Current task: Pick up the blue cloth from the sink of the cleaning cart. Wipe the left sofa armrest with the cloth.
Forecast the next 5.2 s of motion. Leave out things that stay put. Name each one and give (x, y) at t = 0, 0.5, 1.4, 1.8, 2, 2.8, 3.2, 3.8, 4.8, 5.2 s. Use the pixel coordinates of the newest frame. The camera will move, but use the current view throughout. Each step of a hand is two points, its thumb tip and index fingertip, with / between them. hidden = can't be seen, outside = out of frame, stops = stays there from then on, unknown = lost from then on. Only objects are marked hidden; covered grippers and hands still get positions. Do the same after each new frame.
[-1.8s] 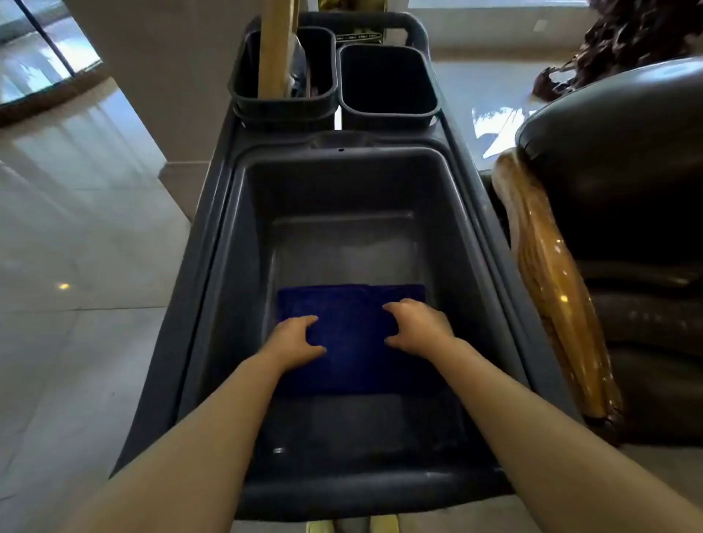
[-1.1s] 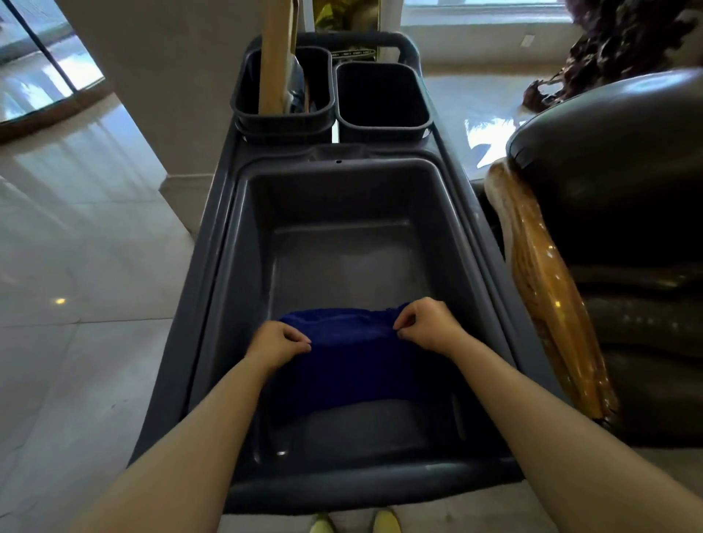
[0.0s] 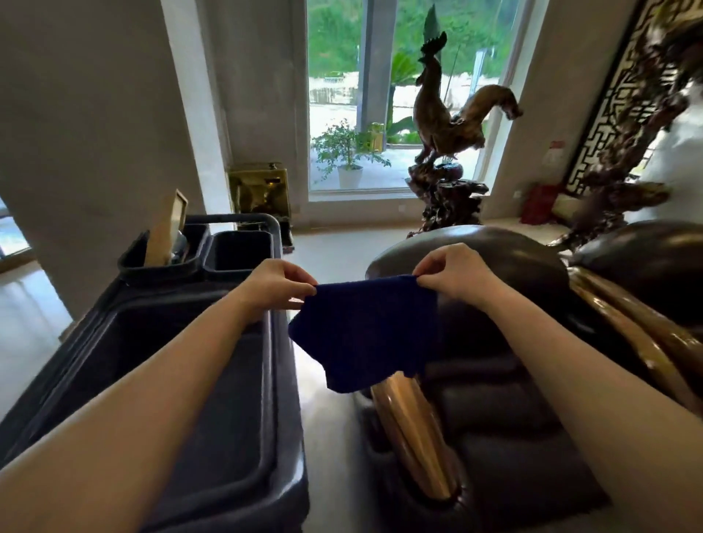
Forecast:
blue cloth: (365, 330) (457, 365) (415, 398) (410, 400) (405, 394) (383, 345) (377, 334) (379, 333) (419, 276) (473, 264)
left hand: (313, 291)/(317, 291) (408, 347)/(416, 345) (385, 372)/(387, 368) (402, 391)/(388, 376) (398, 382)/(384, 369) (376, 329)/(367, 319) (370, 316)/(364, 308) (366, 322)/(366, 320) (398, 268)/(402, 267) (454, 244)/(454, 234)
right hand: (418, 282)/(411, 279) (489, 337)/(486, 335) (425, 370)/(423, 364) (406, 387)/(408, 368) (402, 380)/(404, 363) (380, 326)/(381, 314) (376, 313)/(375, 303) (387, 319)/(384, 313) (430, 258)/(431, 256) (493, 236)/(493, 234)

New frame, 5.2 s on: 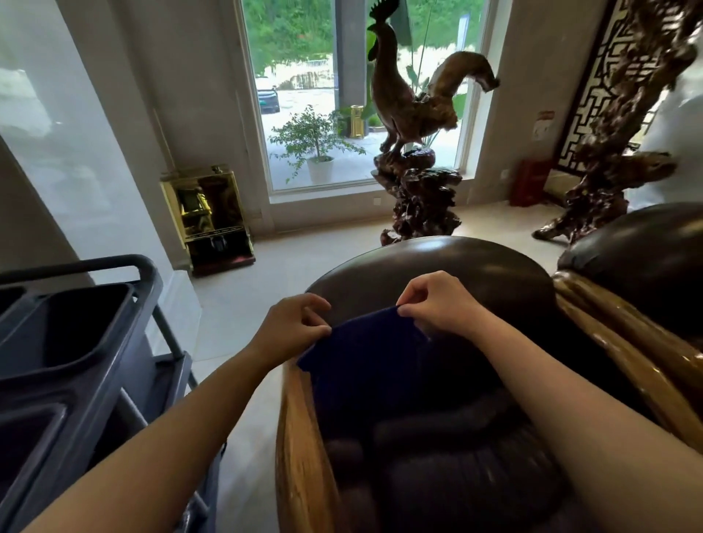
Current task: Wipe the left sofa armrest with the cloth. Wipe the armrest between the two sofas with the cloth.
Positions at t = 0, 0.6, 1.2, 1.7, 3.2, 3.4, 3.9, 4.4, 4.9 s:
blue cloth: (362, 368) outside outside outside (640, 362) (623, 349) (595, 326) stops
left hand: (331, 332)/(334, 312) (666, 463)/(689, 456) outside outside (628, 354)/(613, 339) (608, 340)/(595, 326) (582, 318)/(572, 304) (578, 314)/(565, 302) (581, 321)/(572, 314)
right hand: (398, 312)/(396, 310) outside outside outside (630, 353)/(621, 336) (614, 338)/(606, 322) (584, 319)/(581, 302) (589, 303)/(581, 292) (596, 318)/(590, 314)

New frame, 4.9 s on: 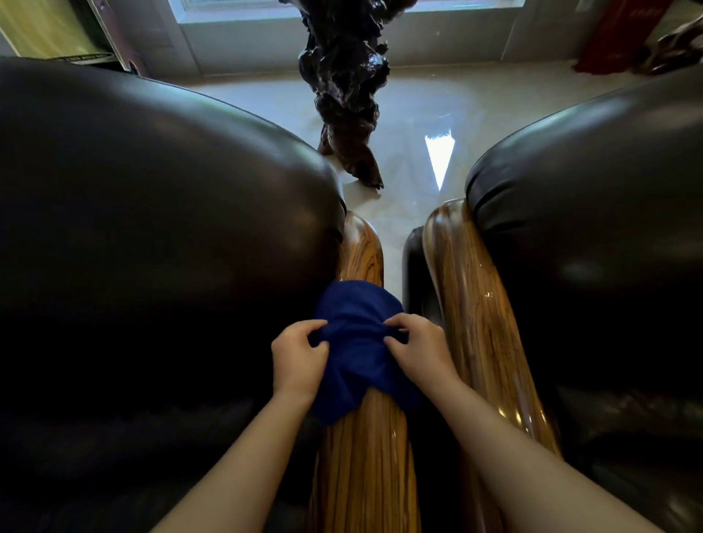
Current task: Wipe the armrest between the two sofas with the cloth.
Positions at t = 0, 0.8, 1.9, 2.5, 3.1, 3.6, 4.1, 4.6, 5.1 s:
blue cloth: (360, 347) (509, 434) hidden outside outside outside outside outside (514, 413)
left hand: (325, 339)/(324, 316) (396, 407)/(409, 370) unknown
right hand: (384, 336)/(379, 322) (603, 359)/(608, 341) unknown

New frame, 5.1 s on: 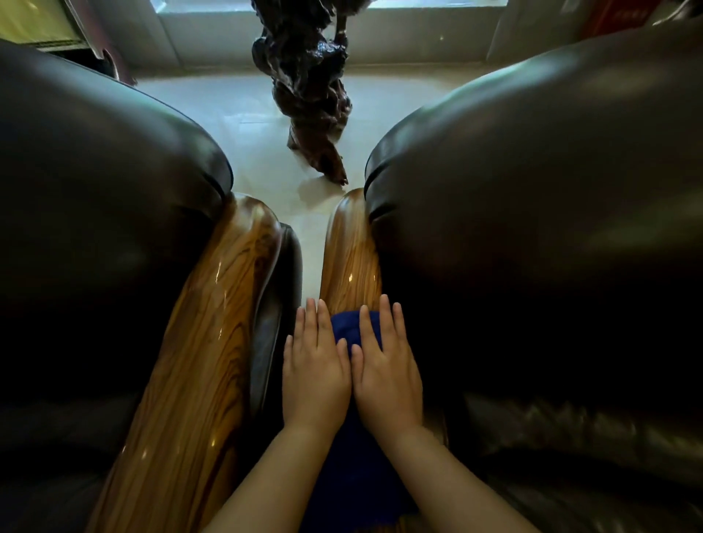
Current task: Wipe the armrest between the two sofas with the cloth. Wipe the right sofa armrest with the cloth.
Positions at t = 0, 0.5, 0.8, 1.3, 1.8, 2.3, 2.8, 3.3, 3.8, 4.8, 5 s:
blue cloth: (354, 418) (350, 370) (352, 369) (361, 385) hidden hidden hidden hidden hidden outside outside
left hand: (341, 338)/(317, 299) (318, 297)/(305, 259) (326, 331)/(326, 301) (307, 338)/(312, 319) unknown
right hand: (355, 342)/(366, 308) (392, 303)/(398, 268) (381, 332)/(378, 294) (420, 306)/(404, 298) unknown

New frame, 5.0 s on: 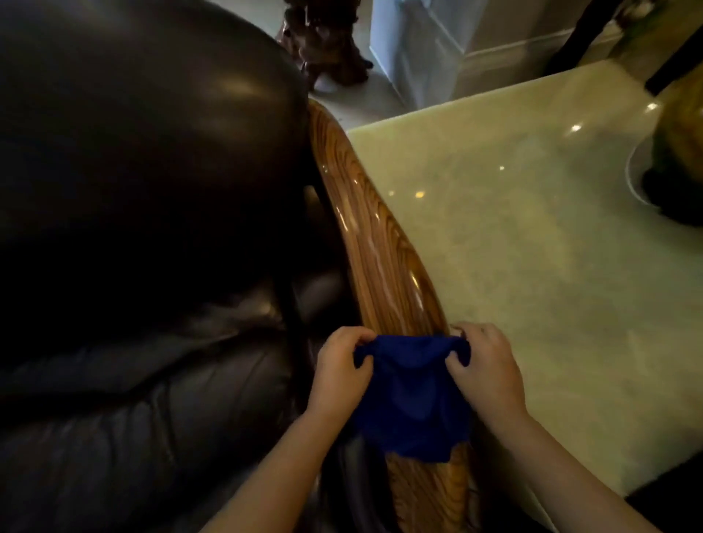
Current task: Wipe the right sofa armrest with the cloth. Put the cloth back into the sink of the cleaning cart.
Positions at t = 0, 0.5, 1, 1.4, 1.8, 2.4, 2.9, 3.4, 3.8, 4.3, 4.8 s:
blue cloth: (411, 396) (406, 387) (400, 343) (384, 284) (365, 224) (353, 189) (362, 216) (271, 248) hidden hidden hidden
left hand: (369, 354)/(380, 334) (398, 384)/(375, 338) (379, 317)/(354, 285) (364, 256)/(341, 232) (344, 200)/(323, 173) (337, 149)/(318, 126) (337, 207)/(336, 191) (205, 239)/(205, 219) unknown
right hand: (451, 352)/(453, 325) (410, 370)/(422, 335) (399, 316)/(409, 279) (381, 256)/(388, 226) (354, 194)/(357, 165) (351, 149)/(363, 132) (376, 199)/(373, 190) (281, 178)/(273, 166) unknown

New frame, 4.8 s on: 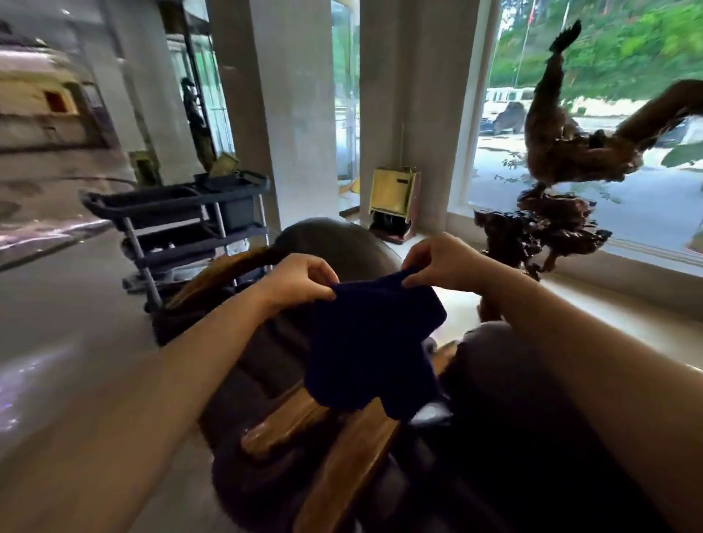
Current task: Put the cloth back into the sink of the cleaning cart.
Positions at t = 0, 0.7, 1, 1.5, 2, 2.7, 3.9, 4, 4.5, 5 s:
blue cloth: (373, 344) (64, 318) (53, 309) (16, 293) outside (6, 184) (102, 158) (110, 163) (133, 185) (142, 206)
left hand: (335, 297)/(341, 287) (29, 276)/(35, 265) (9, 273)/(11, 263) outside outside outside (99, 141)/(100, 139) (109, 148)/(110, 146) (134, 179)/(135, 177) (142, 204)/(143, 200)
right hand: (403, 285)/(402, 280) (108, 258)/(104, 254) (86, 255)/(78, 252) (43, 241)/(39, 241) (6, 212)/outside (25, 157)/(21, 156) (115, 142)/(115, 141) (123, 149)/(123, 148) (143, 181)/(145, 181) (148, 206)/(152, 206)

